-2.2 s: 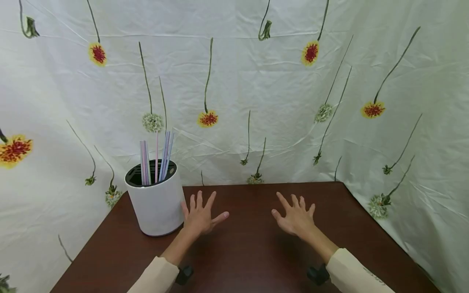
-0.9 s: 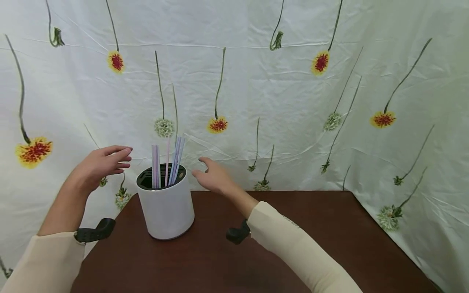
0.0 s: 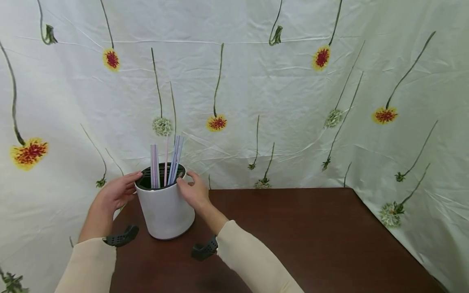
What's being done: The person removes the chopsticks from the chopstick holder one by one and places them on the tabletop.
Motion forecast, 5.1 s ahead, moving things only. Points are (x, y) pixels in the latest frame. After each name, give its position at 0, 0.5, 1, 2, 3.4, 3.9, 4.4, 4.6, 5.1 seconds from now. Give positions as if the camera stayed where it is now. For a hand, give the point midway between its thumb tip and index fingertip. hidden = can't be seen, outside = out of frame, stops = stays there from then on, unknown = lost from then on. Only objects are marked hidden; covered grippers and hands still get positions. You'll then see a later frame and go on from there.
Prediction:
white cylindrical chopstick holder: (166, 204) (175, 207) (215, 211) (247, 211) stops
light blue chopstick: hidden hidden hidden (264, 174) (305, 154) (352, 197) (381, 238) (385, 241) (379, 235)
left hand: (134, 171) (144, 176) (185, 180) (219, 178) stops
right hand: (174, 174) (185, 177) (227, 180) (263, 173) (300, 143) (338, 179) (364, 216) (367, 221) (367, 227)

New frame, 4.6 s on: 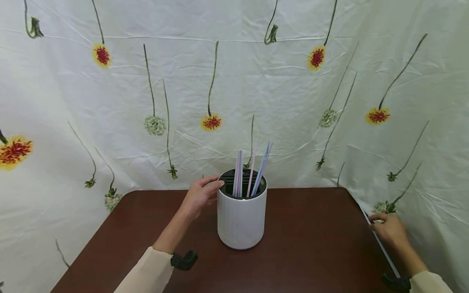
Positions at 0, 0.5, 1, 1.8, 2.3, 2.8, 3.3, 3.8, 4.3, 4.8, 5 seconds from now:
lavender chopstick: hidden hidden hidden (261, 170) (261, 170) (264, 163) (299, 150) (342, 180) (369, 232) (366, 240) (366, 241)
right hand: (360, 221) (361, 226) (354, 220) (264, 173) (250, 176) (255, 162) (293, 137) (330, 169) (351, 213) (350, 224) (351, 225)

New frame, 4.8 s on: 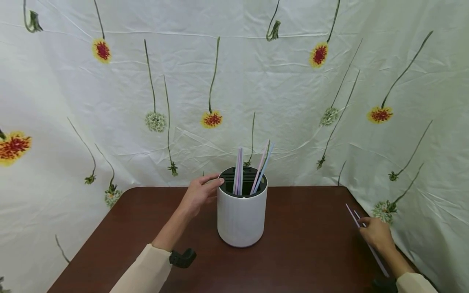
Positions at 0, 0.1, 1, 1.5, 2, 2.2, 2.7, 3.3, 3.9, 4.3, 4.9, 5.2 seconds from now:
light blue chopstick: (263, 169) (263, 169) (263, 169) (263, 169) (263, 169) (263, 169) (263, 166) (297, 151) (346, 189) (360, 229) (363, 240) (363, 243)
right hand: (351, 223) (351, 224) (350, 223) (295, 178) (258, 170) (254, 171) (255, 166) (293, 141) (333, 176) (343, 211) (347, 224) (346, 226)

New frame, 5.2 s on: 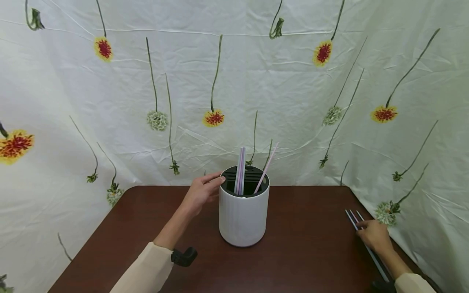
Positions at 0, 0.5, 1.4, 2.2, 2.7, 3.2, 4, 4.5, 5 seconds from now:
pink chopstick: (266, 168) (266, 168) (266, 168) (267, 167) (299, 148) (332, 189) (357, 236) (359, 242) (358, 244)

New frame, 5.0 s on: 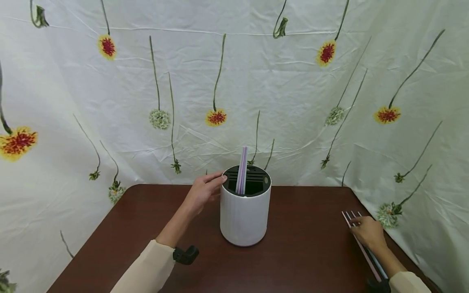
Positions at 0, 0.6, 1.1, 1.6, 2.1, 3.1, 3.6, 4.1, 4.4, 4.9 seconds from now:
pink chopstick: (360, 244) (367, 251) stops
pale green chopstick: hidden hidden (243, 173) (243, 172) (248, 171) (326, 179) (347, 221) (352, 238) (354, 242) (356, 238)
right hand: (337, 219) (272, 171) (236, 169) (232, 175) (240, 163) (316, 165) (332, 203) (334, 219) (335, 223) (327, 213)

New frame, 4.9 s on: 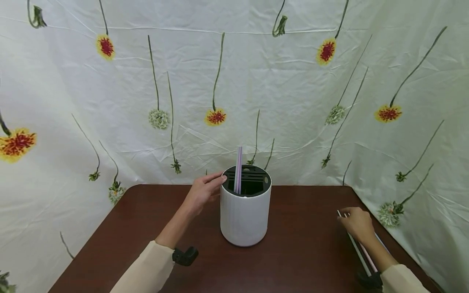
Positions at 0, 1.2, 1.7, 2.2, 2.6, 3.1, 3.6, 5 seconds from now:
lavender chopstick: (240, 170) (240, 170) (245, 166) (275, 145) (311, 174) (339, 216) (346, 230) (348, 243)
right hand: (328, 213) (231, 176) (233, 170) (267, 135) (302, 157) (324, 199) (330, 213) (325, 214)

